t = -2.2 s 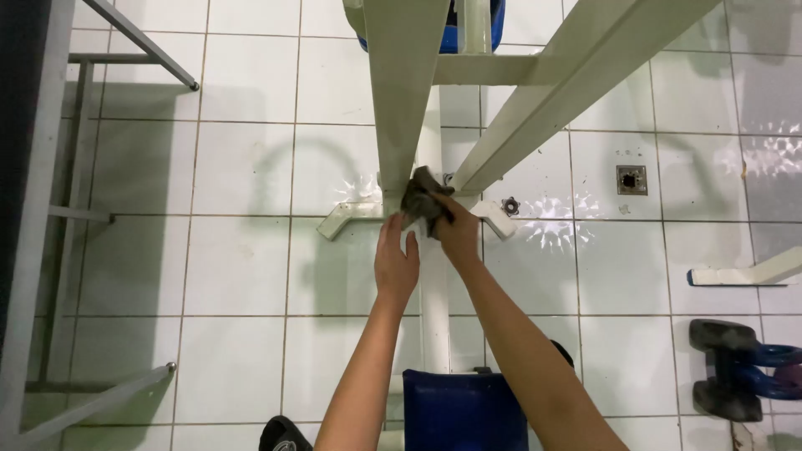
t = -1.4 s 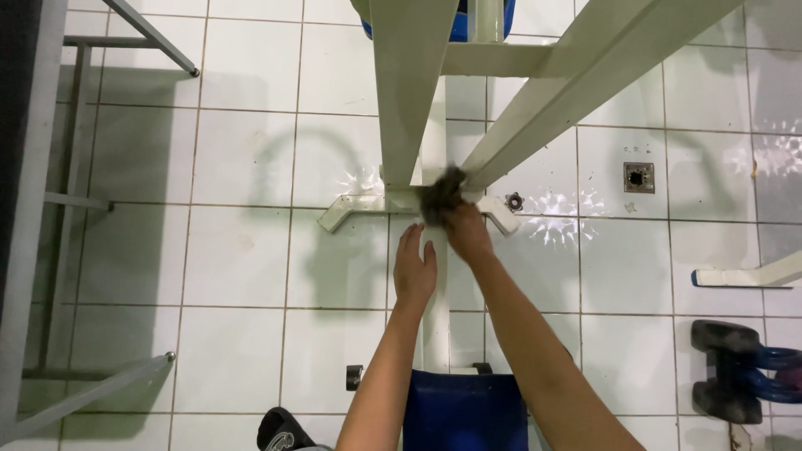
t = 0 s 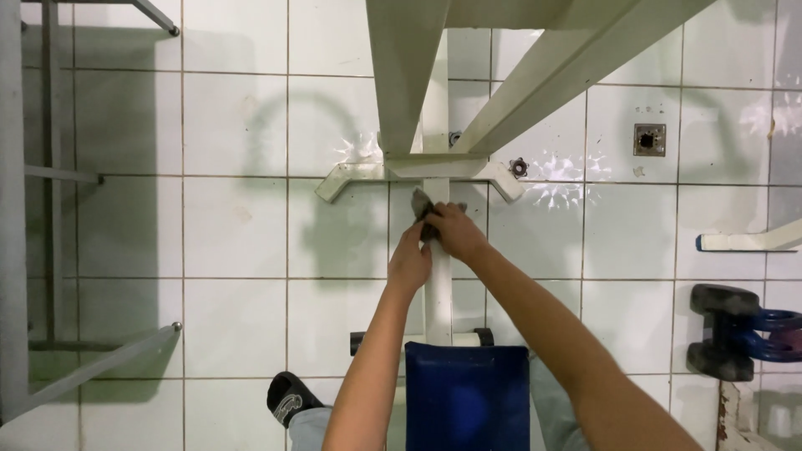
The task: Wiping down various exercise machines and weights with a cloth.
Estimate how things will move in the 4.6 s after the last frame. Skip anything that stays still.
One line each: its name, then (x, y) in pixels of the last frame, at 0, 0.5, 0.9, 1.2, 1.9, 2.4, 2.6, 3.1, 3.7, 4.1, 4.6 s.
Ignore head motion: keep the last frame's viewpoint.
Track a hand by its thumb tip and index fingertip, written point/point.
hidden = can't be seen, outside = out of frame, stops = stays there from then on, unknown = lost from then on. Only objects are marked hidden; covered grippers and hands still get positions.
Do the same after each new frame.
gray cleaning cloth: (429, 214) (428, 219) (438, 250) (444, 185) (431, 223) (441, 252) (466, 257) (488, 307) outside outside outside
left hand: (425, 248)/(422, 223) (418, 250)/(419, 226) (423, 258)/(424, 244) (419, 245)/(416, 230) (412, 259)/(409, 244) (428, 259)/(427, 247) (433, 263)/(432, 244) (476, 334)/(471, 327) (386, 426)/outside outside outside
right hand: (436, 232)/(426, 223) (444, 237)/(436, 212) (445, 256)/(440, 235) (459, 210)/(439, 181) (445, 234)/(433, 219) (448, 264)/(436, 251) (477, 251)/(469, 231) (518, 281)/(495, 276) (481, 407)/(477, 394) outside outside

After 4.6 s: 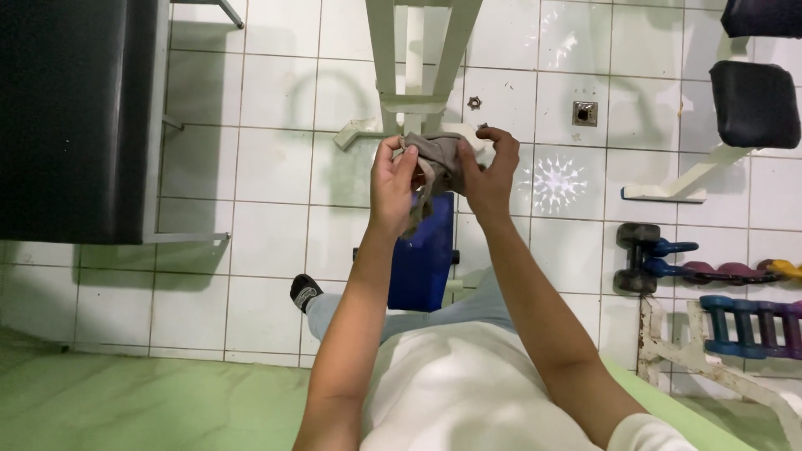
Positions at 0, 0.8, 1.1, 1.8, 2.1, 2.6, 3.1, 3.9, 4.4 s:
gray cleaning cloth: (434, 168) (415, 177) (421, 181) (392, 165) (398, 159) (387, 165) (415, 164) (387, 178) (376, 186)
left hand: (412, 148)/(415, 145) (352, 149)/(355, 144) (376, 160)/(353, 138) (383, 144)/(392, 142) (380, 137)/(391, 136) (349, 139)/(344, 132) (415, 204)/(402, 204) (365, 160)/(365, 167) (352, 169)/(355, 165)
right hand: (460, 144)/(467, 141) (486, 138)/(481, 137) (472, 130)/(466, 131) (421, 161)/(424, 159) (408, 169)/(402, 160) (415, 141)/(411, 140) (438, 125)/(438, 127) (405, 179)/(411, 169) (400, 184)/(396, 173)

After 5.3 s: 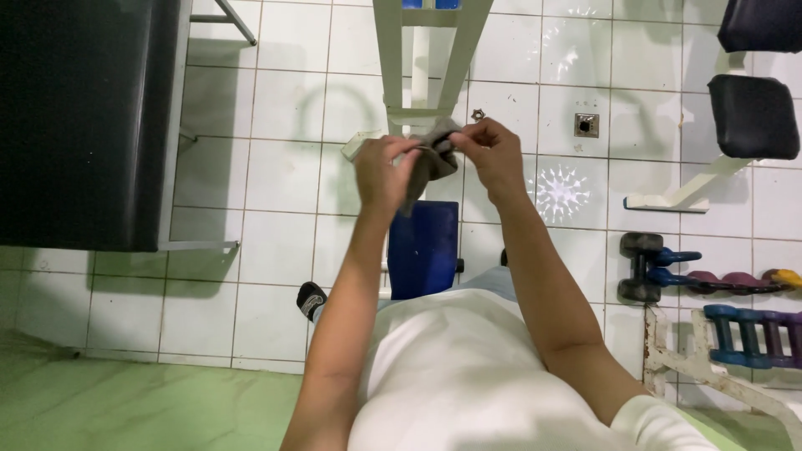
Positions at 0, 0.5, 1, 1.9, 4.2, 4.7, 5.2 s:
gray cleaning cloth: (429, 160) (448, 163) (448, 152) (432, 170) (426, 133) (446, 153) (438, 225)
left hand: (421, 153)/(418, 147) (442, 166)/(431, 146) (434, 155)/(434, 144) (430, 143)/(420, 145) (377, 123)/(380, 97) (409, 185)/(403, 171) (408, 208)/(400, 195)
right hand: (451, 139)/(462, 140) (466, 124)/(469, 128) (468, 136)/(475, 140) (438, 179)/(451, 180) (480, 118)/(480, 119) (499, 174)/(499, 177) (472, 203)/(473, 202)

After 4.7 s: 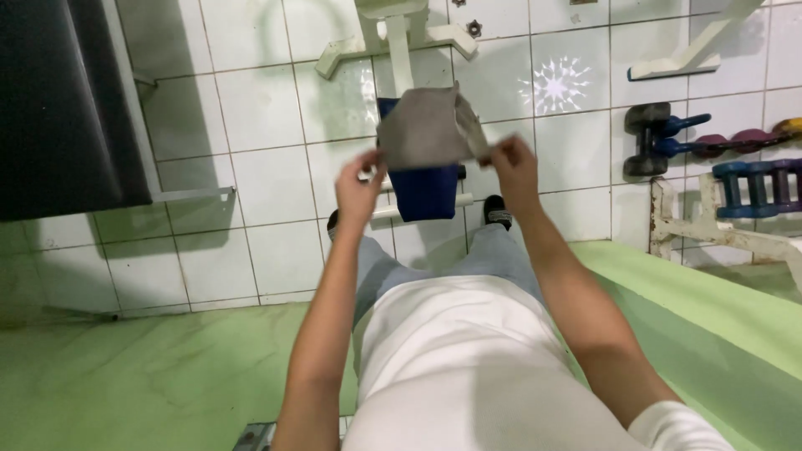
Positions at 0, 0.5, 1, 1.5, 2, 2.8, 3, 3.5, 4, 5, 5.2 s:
gray cleaning cloth: (427, 128) (437, 199) (428, 171) (427, 173) (436, 153) (435, 159) (435, 179) (441, 154) (442, 133) (440, 127) (446, 150)
left hand: (388, 166)/(380, 151) (405, 181)/(396, 167) (424, 204)/(420, 182) (425, 205)/(419, 183) (421, 168)/(417, 144) (420, 184)/(407, 161) (423, 207)/(404, 185) (421, 183)/(415, 163) (427, 166)/(412, 146) (436, 145)/(430, 116) (440, 178)/(438, 151)
right hand: (490, 150)/(490, 153) (474, 174)/(475, 172) (428, 203)/(424, 178) (426, 207)/(423, 180) (421, 164)/(420, 143) (423, 174)/(413, 153) (427, 194)/(412, 175) (420, 169)/(418, 146) (417, 142)/(411, 120) (439, 124)/(458, 104) (446, 159)/(466, 138)

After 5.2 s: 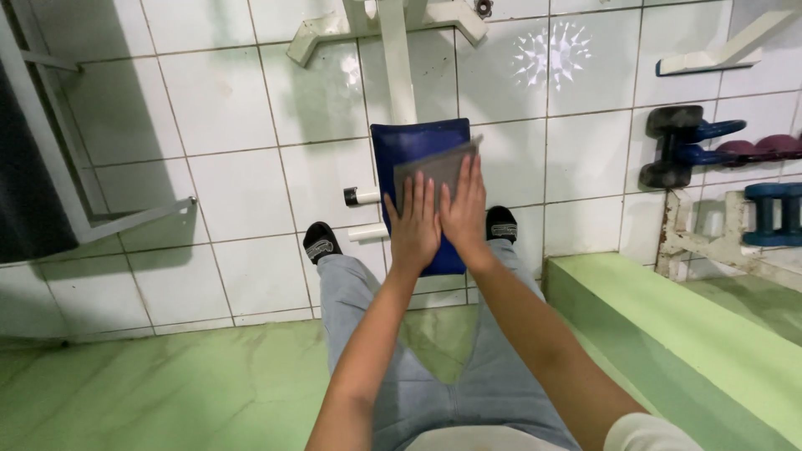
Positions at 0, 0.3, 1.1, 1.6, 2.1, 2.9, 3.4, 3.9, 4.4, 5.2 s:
gray cleaning cloth: (440, 177) (435, 218) (438, 191) (448, 207) (456, 223) (449, 209) (493, 196) (539, 211) (538, 194) (515, 214)
left hand: (438, 213)/(430, 180) (438, 256)/(429, 229) (433, 231)/(425, 206) (458, 253)/(445, 218) (418, 255)/(430, 217) (423, 224)/(439, 200) (464, 210)/(482, 173) (507, 225)/(526, 200) (514, 188)/(531, 161) (491, 211)/(501, 183)
right hand: (442, 186)/(464, 157) (439, 229)/(454, 200) (434, 208)/(449, 177) (445, 223)/(466, 194) (432, 226)/(466, 211) (423, 217)/(454, 203) (467, 199)/(495, 180) (515, 216)/(543, 202) (525, 188)/(557, 179) (499, 203)/(530, 195)

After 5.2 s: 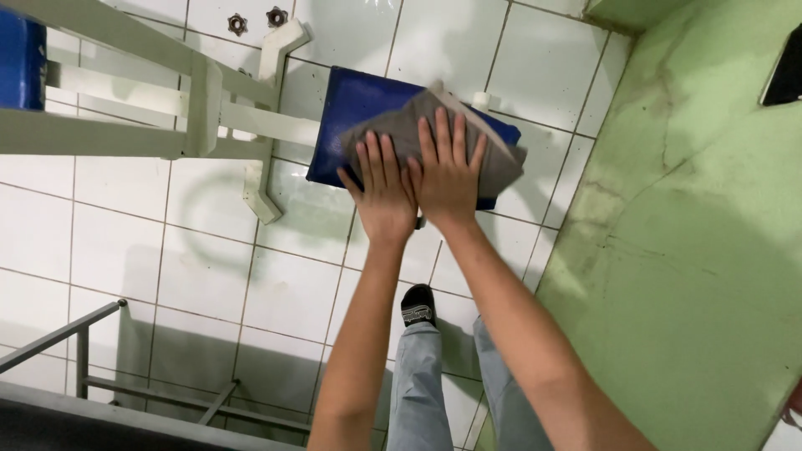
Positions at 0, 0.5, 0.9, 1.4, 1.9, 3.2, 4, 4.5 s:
gray cleaning cloth: (431, 144) (403, 121) (433, 169) (454, 149) (417, 165) (423, 164) (421, 153) (422, 160)
left hand: (409, 166)/(386, 136) (375, 133)/(347, 106) (417, 193)/(397, 161) (446, 179)/(428, 150) (388, 199)/(366, 172) (410, 182)/(393, 150) (419, 177)/(407, 143) (421, 183)/(402, 155)
right hand: (407, 153)/(421, 116) (375, 125)/(379, 87) (417, 185)/(430, 148) (451, 173)/(477, 141) (388, 193)/(387, 153) (412, 181)/(430, 145) (421, 173)/(444, 140) (422, 179)/(432, 147)

